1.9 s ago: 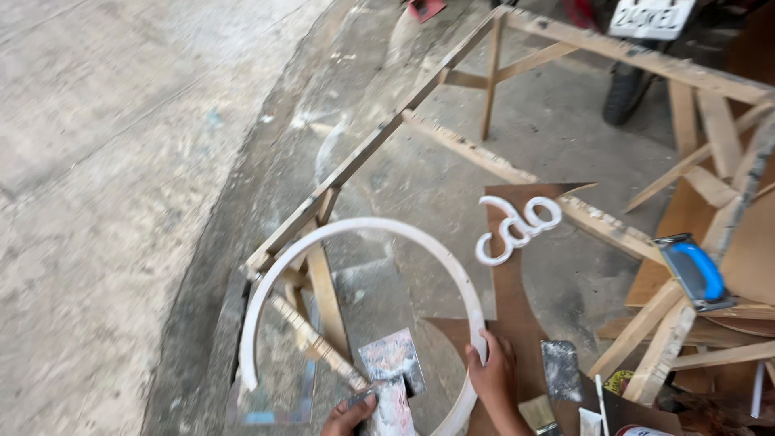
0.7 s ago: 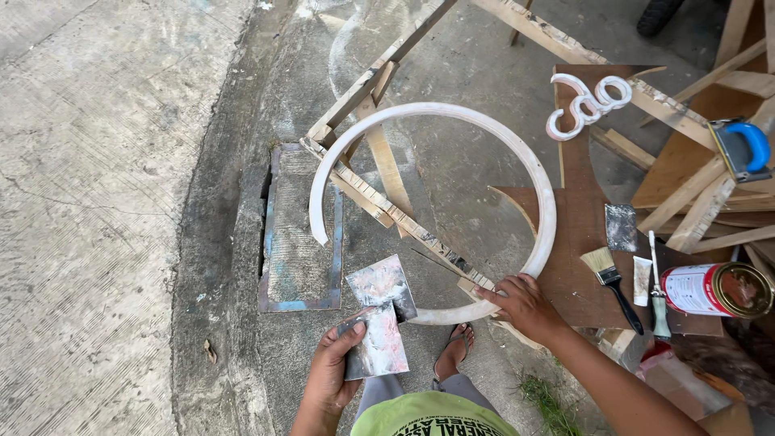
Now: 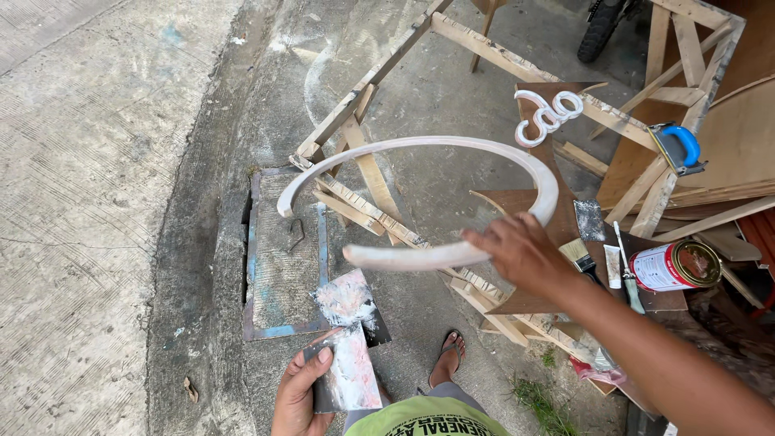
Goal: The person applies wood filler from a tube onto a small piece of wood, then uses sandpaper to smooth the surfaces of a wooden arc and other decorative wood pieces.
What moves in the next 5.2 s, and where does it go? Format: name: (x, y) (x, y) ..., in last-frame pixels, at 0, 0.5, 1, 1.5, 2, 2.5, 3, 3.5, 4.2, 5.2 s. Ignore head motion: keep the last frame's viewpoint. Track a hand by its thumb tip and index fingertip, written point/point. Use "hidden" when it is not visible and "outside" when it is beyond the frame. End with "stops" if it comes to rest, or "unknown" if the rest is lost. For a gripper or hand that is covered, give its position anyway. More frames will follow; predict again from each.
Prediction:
large pink and white wooden arc: (430, 140) (375, 131) (296, 170) (301, 223) (309, 231) (311, 224) (312, 225) (317, 234) (349, 157) (349, 157)
metal scraper with pink filler: (344, 371) (338, 371) (357, 358) (354, 364) (393, 353) (406, 346) (413, 342) (416, 341) (387, 330) (369, 223)
metal scraper with white smears: (350, 303) (344, 303) (369, 295) (365, 303) (406, 296) (419, 292) (430, 291) (431, 290) (400, 277) (453, 203)
left hand: (331, 353)/(340, 331) (324, 354)/(332, 330) (345, 343)/(353, 322) (344, 349)/(350, 334) (385, 336)/(390, 328) (400, 330)/(406, 318) (408, 325)/(414, 315) (410, 325)/(414, 315) (380, 315)/(386, 304) (366, 203)/(368, 202)
right hand: (492, 251)/(463, 231) (726, 13)/(685, 33) (583, 187)/(559, 193) (539, 233)/(521, 239) (531, 254)/(515, 262) (537, 256)/(514, 266) (522, 270)/(516, 274) (530, 261)/(531, 284) (496, 268)/(497, 254) (458, 203)/(459, 196)

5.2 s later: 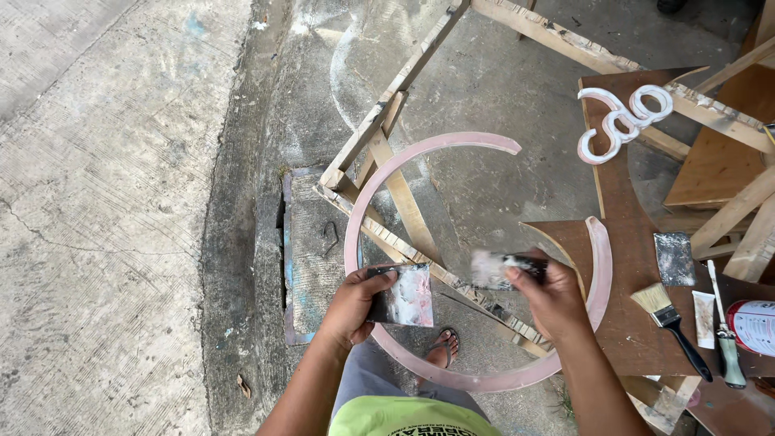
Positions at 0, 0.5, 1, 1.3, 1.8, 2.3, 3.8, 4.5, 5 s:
metal scraper with pink filler: (401, 296) (373, 223) (401, 211) (414, 224) (427, 248) (425, 244) (425, 223) (425, 144) (446, 130)
metal scraper with white smears: (503, 270) (455, 261) (480, 278) (482, 280) (464, 240) (463, 240) (446, 231) (490, 179) (487, 170)
left hand: (397, 273)/(399, 267) (378, 206)/(386, 203) (404, 199)/(414, 194) (423, 209)/(434, 202) (438, 238)/(454, 235) (441, 233)/(457, 233) (437, 210)/(437, 213) (433, 129)/(441, 125) (451, 120)/(454, 124)
right hand: (508, 271)/(510, 262) (473, 255)/(468, 246) (500, 278)/(513, 266) (512, 273)/(514, 283) (515, 264)/(501, 273) (471, 254)/(472, 242) (461, 270)/(430, 232) (490, 181)/(500, 178) (487, 174)/(502, 167)

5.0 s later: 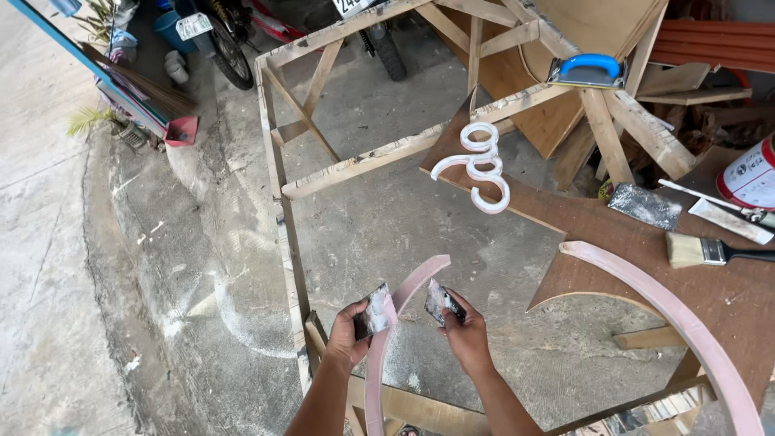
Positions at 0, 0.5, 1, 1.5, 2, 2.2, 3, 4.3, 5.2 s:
large pink and white wooden arc: (373, 388) (374, 369) (374, 369) (376, 378) (378, 376) (382, 360) (383, 361) (385, 353) (386, 354)
metal scraper with pink filler: (373, 311) (390, 290) (384, 286) (386, 288) (390, 281) (397, 269) stops
metal scraper with white smears: (441, 303) (434, 304) (433, 302) (424, 310) (421, 314) (423, 307) (402, 336) (432, 298) (424, 309)
left hand: (368, 300)/(373, 297) (372, 284)/(387, 285) (356, 290)/(380, 298) (361, 291)/(380, 294) (366, 278)/(385, 277) (374, 268)/(390, 265) (378, 265)/(396, 265) stops
right hand: (446, 306)/(447, 287) (436, 314)/(437, 293) (432, 318)/(429, 288) (424, 323)/(427, 294) (419, 326)/(422, 297) (418, 319)/(422, 290) (398, 350)/(402, 315) (427, 303)/(438, 284) (420, 318)/(421, 287)

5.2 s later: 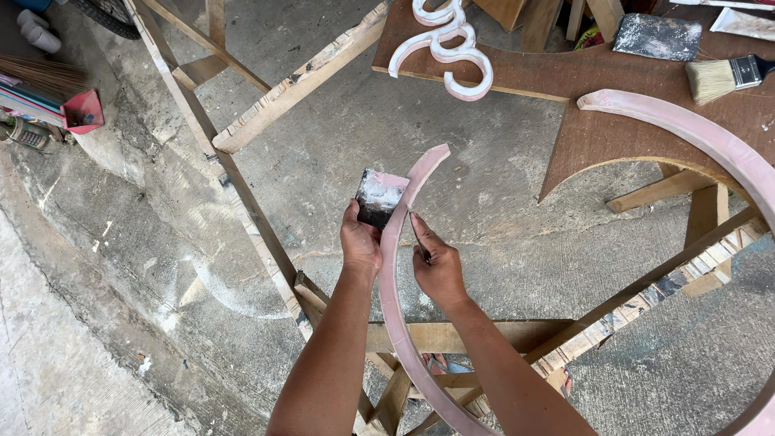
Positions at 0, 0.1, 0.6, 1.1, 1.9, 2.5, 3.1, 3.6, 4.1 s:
metal scraper with pink filler: (380, 197) (380, 197) (379, 199) (386, 201) (385, 198) (382, 196) (385, 206) (384, 233) (393, 235)
metal scraper with white smears: (419, 237) (416, 244) (402, 274) (435, 247) (418, 305) (414, 256) (463, 234) (415, 227) (429, 228)
left hand: (355, 199)/(372, 190) (354, 200)/(372, 191) (354, 201)/(371, 192) (359, 204)/(377, 195) (359, 201)/(367, 195) (359, 198)/(373, 195) (361, 196)/(375, 204) (367, 214)/(367, 236) (375, 213)/(376, 240)
right hand: (416, 249)/(409, 213) (414, 255)/(406, 219) (405, 293)/(395, 256) (439, 275)/(432, 234) (435, 323)/(405, 287) (429, 277)/(407, 240) (468, 249)/(448, 227) (446, 240)/(410, 228) (453, 238)/(422, 224)

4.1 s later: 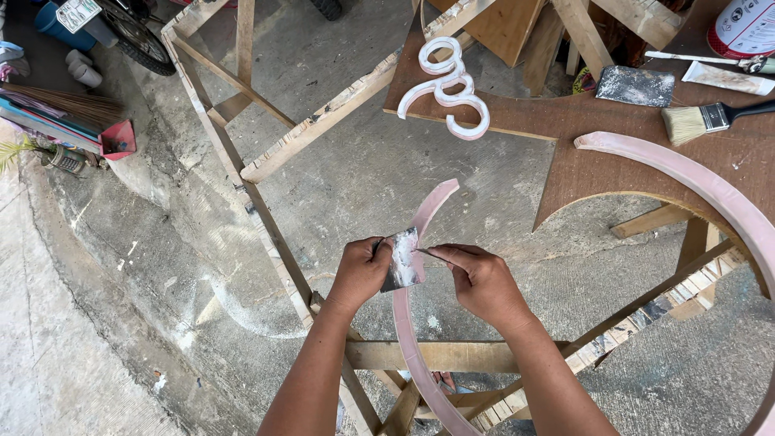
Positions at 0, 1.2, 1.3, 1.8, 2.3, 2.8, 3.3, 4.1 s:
large pink and white wooden arc: (401, 315) (403, 310) (405, 305) (406, 303) (405, 303) (405, 304) (407, 301) (405, 297)
metal scraper with pink filler: (401, 260) (375, 273) (379, 265) (382, 263) (382, 262) (380, 263) (384, 260) (385, 258)
metal scraper with white smears: (432, 256) (434, 281) (437, 276) (434, 263) (430, 283) (436, 327) (447, 255) (433, 294)
left hand: (385, 241)/(386, 265) (357, 282)/(382, 271) (360, 274)/(382, 263) (366, 271)/(380, 258) (368, 272)/(380, 260) (361, 274)/(379, 262) (367, 269)/(381, 259) (369, 270)/(382, 261)
right hand: (454, 264)/(426, 252) (439, 289)/(432, 267) (442, 287)/(436, 265) (438, 275)/(431, 246) (433, 298)/(420, 269) (449, 343)/(426, 316) (449, 275)/(446, 243) (440, 310)/(422, 279)

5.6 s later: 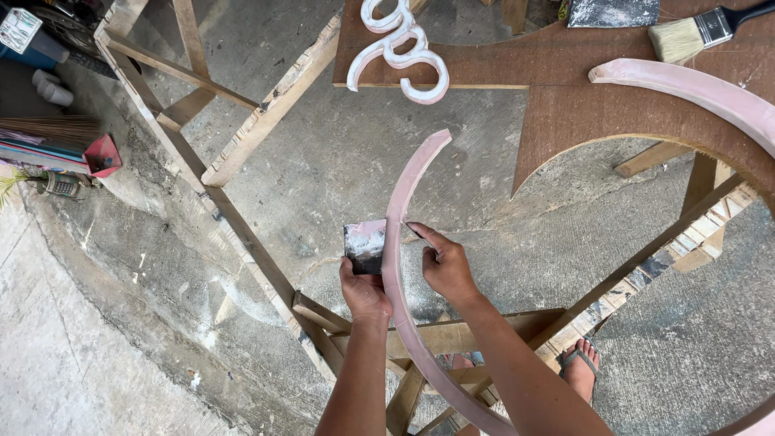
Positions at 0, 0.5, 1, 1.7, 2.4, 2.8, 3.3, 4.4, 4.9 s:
large pink and white wooden arc: (392, 285) (391, 282) (390, 281) (391, 282) (387, 281) (394, 281) (392, 282) (403, 325) (381, 303)
metal scraper with pink filler: (364, 246) (364, 246) (364, 246) (365, 246) (360, 244) (365, 244) (365, 243) (380, 299) (359, 265)
metal scraper with white smears: (419, 234) (416, 253) (411, 269) (415, 298) (436, 295) (413, 266) (419, 315) (447, 286) (427, 299)
left hand: (347, 258)/(361, 243) (347, 256)/(360, 241) (346, 256)/(361, 241) (346, 258)/(361, 244) (343, 259)/(358, 243) (348, 256)/(361, 241) (347, 256)/(359, 242) (360, 312)/(375, 297) (343, 275)/(357, 272)
right hand: (427, 251)/(407, 224) (424, 266)/(403, 241) (420, 283)/(399, 256) (418, 310)/(398, 282) (450, 315)/(419, 289) (423, 285)/(408, 248) (439, 338)/(402, 308) (452, 304)/(451, 267) (431, 313)/(424, 278)

